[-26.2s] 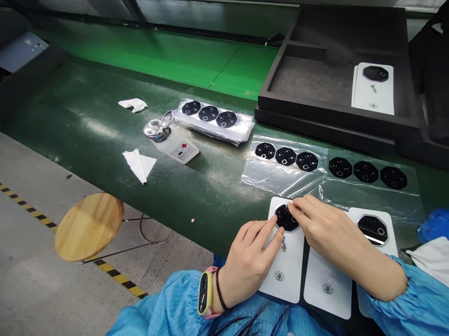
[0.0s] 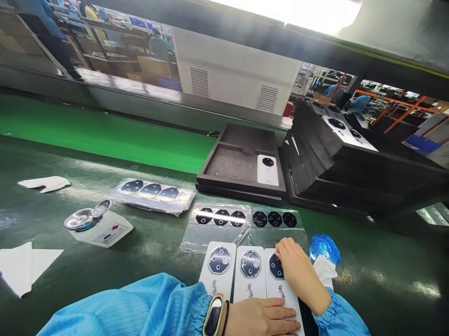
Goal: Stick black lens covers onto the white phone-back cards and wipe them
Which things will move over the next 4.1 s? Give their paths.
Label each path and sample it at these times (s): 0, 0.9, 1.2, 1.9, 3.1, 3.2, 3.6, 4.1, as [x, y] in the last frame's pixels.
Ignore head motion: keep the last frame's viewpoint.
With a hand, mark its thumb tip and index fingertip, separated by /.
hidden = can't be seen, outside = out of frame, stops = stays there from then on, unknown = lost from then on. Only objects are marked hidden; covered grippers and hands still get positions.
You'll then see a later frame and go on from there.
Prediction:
blue protective film piece: [277, 266] [280, 267] [282, 284] [326, 247] hidden hidden hidden hidden
right hand: [280, 249]/[275, 257] [286, 265]/[278, 275] [292, 286]/[286, 299] [324, 235]/[327, 246] [250, 251]/[247, 256] [250, 248]/[248, 254] [249, 248]/[251, 253] [251, 248]/[248, 257]

